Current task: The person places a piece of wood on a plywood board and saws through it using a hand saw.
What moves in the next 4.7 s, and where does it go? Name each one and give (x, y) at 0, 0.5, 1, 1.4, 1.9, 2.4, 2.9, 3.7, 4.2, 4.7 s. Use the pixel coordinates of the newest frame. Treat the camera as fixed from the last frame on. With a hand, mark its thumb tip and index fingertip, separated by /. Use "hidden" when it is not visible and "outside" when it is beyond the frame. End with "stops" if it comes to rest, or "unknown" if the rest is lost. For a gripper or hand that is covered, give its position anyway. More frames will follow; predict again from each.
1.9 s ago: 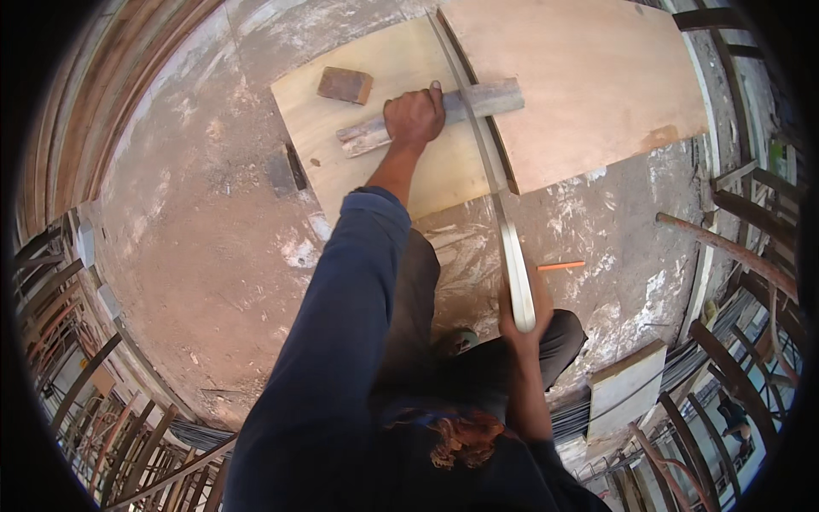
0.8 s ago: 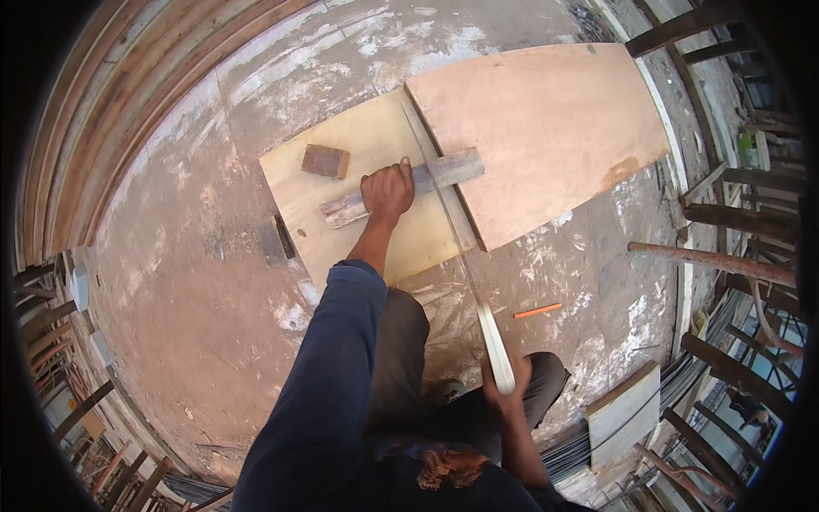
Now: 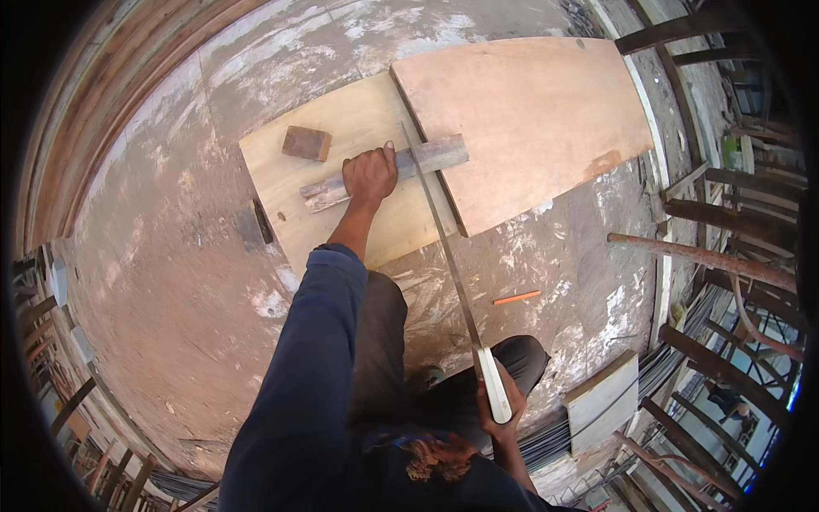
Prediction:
weathered gray wood plank: (385, 172) (385, 170) (390, 172) (383, 170) (390, 169) (397, 167) (400, 167) (392, 166) (402, 166) (399, 164)
hand saw with white handle: (458, 284) (455, 277) (455, 242) (456, 273) (442, 221) (455, 205) (440, 180) (437, 199) (434, 160) (434, 164)
right hand: (478, 373)/(490, 348) (482, 366)/(491, 336) (475, 330)/(485, 305) (480, 353)/(490, 324) (467, 322)/(478, 284) (473, 296)/(482, 268) (459, 288)/(468, 252) (460, 294)/(471, 261) (454, 268)/(464, 231) (447, 263)/(458, 228)

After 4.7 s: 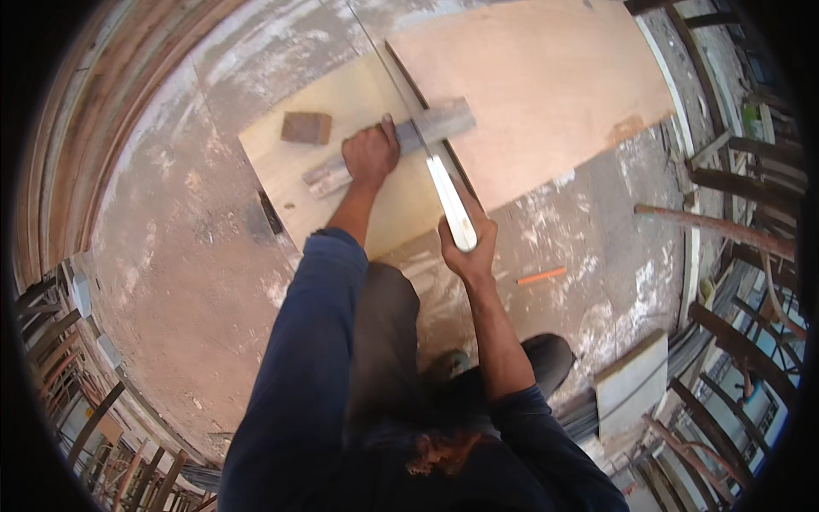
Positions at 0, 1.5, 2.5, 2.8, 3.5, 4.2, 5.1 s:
weathered gray wood plank: (389, 145) (377, 153) (366, 153) (389, 146) (368, 152) (373, 149) (362, 128)
hand saw with white handle: (422, 141) (445, 226) (446, 244) (425, 145) (452, 258) (436, 200) (465, 238)
left hand: (388, 125)/(382, 150) (374, 122)/(369, 147) (372, 122)/(369, 146) (386, 114)/(379, 138) (374, 122)/(370, 147) (380, 122)/(377, 145) (361, 101)/(359, 125)
right hand: (448, 245)/(456, 207) (467, 311)/(476, 278) (476, 327)/(481, 296) (456, 246)/(465, 208) (479, 344)/(487, 317) (464, 283)/(472, 248) (497, 333)/(507, 300)

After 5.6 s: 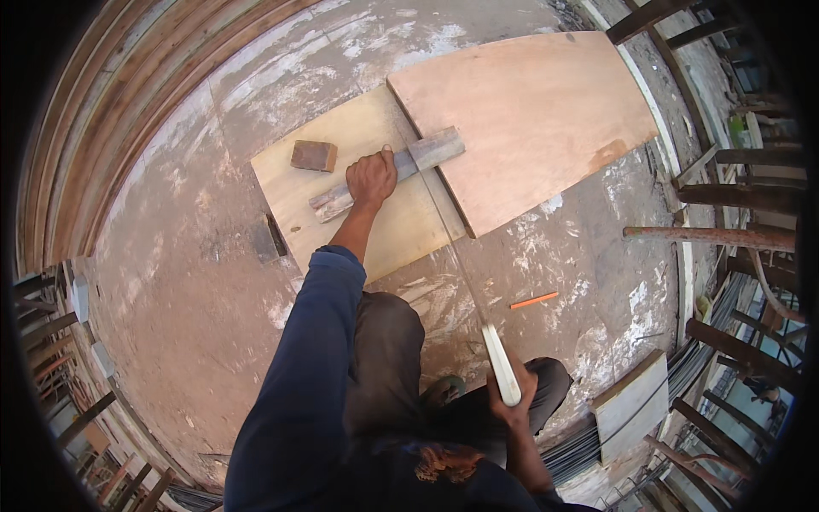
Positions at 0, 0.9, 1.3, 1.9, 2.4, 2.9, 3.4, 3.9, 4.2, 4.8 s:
weathered gray wood plank: (388, 173) (384, 178) (386, 179) (389, 178) (381, 189) (361, 250) (355, 249) (272, 285) (240, 257) (229, 244)
hand saw with white handle: (466, 278) (479, 324) (459, 271) (441, 221) (423, 171) (398, 244) (459, 244) (418, 244) (382, 242) (330, 271)
small brown wood block: (314, 156) (314, 156) (314, 156) (314, 156) (314, 156) (324, 156) (334, 170) stops
left hand: (389, 149)/(384, 171) (389, 150)/(384, 172) (390, 153)/(387, 175) (399, 150)/(394, 172) (400, 158)/(393, 171) (314, 181)/(310, 142) (364, 227)/(334, 197) (290, 297)/(269, 275) (268, 262)/(243, 249) (265, 252)/(236, 236)
right hand: (489, 363)/(497, 330) (486, 360)/(494, 334) (484, 349)/(494, 326) (471, 294)/(475, 259) (451, 247)/(454, 218) (429, 313)/(434, 285) (480, 334)/(489, 311) (448, 330)/(455, 306) (413, 336)/(423, 309) (352, 371)/(365, 348)

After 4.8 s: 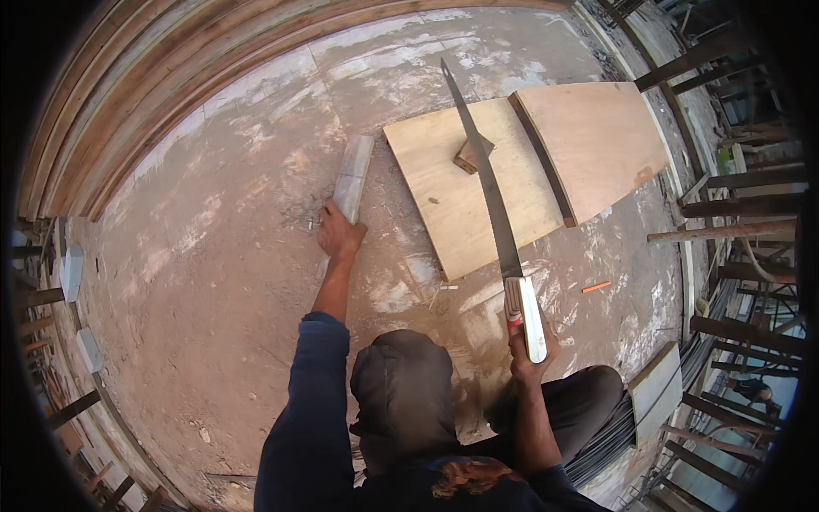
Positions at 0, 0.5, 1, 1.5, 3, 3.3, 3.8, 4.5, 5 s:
weathered gray wood plank: (346, 205) (303, 252) (312, 250) (316, 257) (316, 258) (324, 254) (319, 258) (323, 254) (324, 252)
hand saw with white handle: (500, 230) (415, 228) (376, 237) (394, 237) (391, 297) (362, 254) (364, 270) (397, 288) (361, 249)
left hand: (365, 227)/(332, 205) (312, 266)/(287, 237) (340, 257)/(305, 249) (330, 273)/(314, 232) (314, 239)/(315, 251) (322, 236)/(321, 252) (316, 236)/(315, 250) (314, 228)/(312, 242) (317, 226)/(313, 240)
right hand: (518, 326)/(531, 301) (452, 313)/(457, 284) (425, 305)/(423, 274) (436, 310)/(440, 279) (444, 359)/(441, 335) (409, 319)/(408, 298) (412, 329)/(408, 301) (444, 355)/(442, 329) (415, 320)/(409, 288)

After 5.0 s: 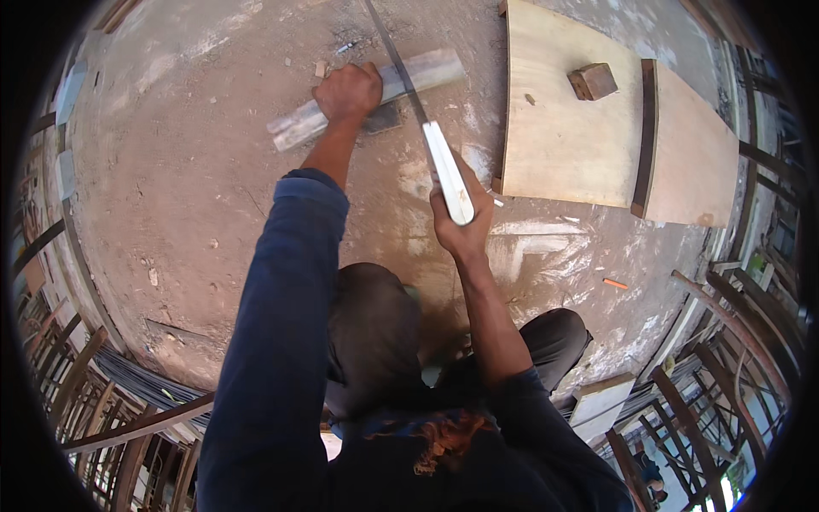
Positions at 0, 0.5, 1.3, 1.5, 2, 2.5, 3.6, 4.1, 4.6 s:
weathered gray wood plank: (365, 96) (363, 100) (371, 110) (366, 107) (371, 118) (371, 117) (358, 119) (370, 113) (377, 112)
hand saw with white handle: (417, 109) (412, 113) (417, 123) (410, 114) (417, 140) (426, 147) (443, 224) (430, 162) (433, 142)
left hand: (365, 67)/(350, 83) (367, 68)/(350, 85) (378, 81)/(367, 95) (371, 81)/(361, 96) (379, 86)/(365, 96) (377, 84)/(368, 94) (368, 81)/(359, 96) (380, 81)/(368, 94) (380, 78)/(368, 91)
right hand: (446, 222)/(457, 181) (441, 212)/(453, 174) (435, 208)/(448, 164) (430, 207)/(441, 166) (433, 237)/(446, 197) (446, 243)/(458, 208) (472, 305)/(482, 278) (458, 256)/(468, 223) (454, 240)/(466, 203)

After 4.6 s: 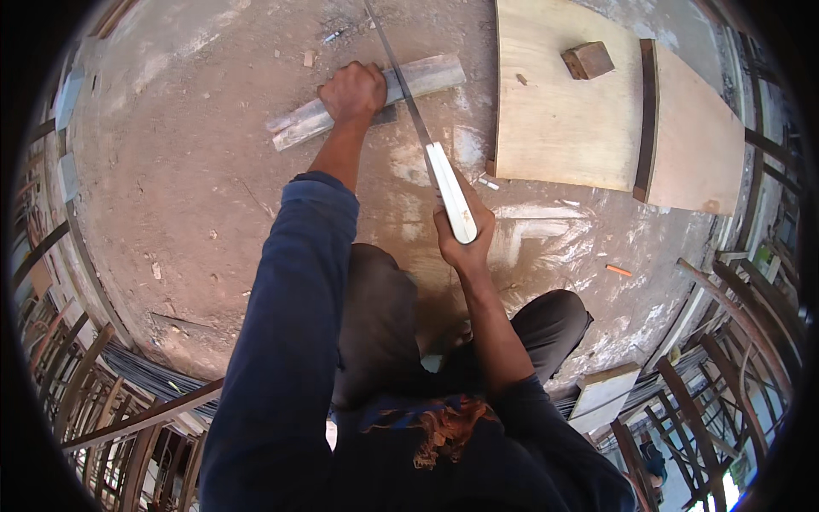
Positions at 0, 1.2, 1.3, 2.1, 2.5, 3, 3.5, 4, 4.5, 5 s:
weathered gray wood plank: (366, 99) (356, 101) (362, 101) (349, 104) (347, 108) (358, 101) (362, 99) (361, 104) (355, 98) (372, 110)
hand saw with white handle: (420, 125) (427, 171) (424, 144) (427, 190) (429, 207) (426, 162) (410, 109) (407, 116) (398, 117) (419, 132)
left hand: (368, 64)/(357, 78) (359, 69)/(350, 82) (364, 68)/(355, 81) (356, 73)/(347, 88) (358, 72)/(348, 85) (361, 68)/(351, 83) (370, 67)/(360, 81) (367, 67)/(358, 82) (373, 73)/(363, 86) (386, 77)/(377, 88)
right hand: (444, 224)/(455, 186) (455, 272)/(462, 241) (450, 243)/(458, 209) (453, 278)/(463, 247) (459, 293)/(468, 263) (454, 259)/(463, 228) (447, 217)/(454, 182) (434, 214)/(444, 178) (424, 204)/(435, 165) (430, 228)/(443, 200)

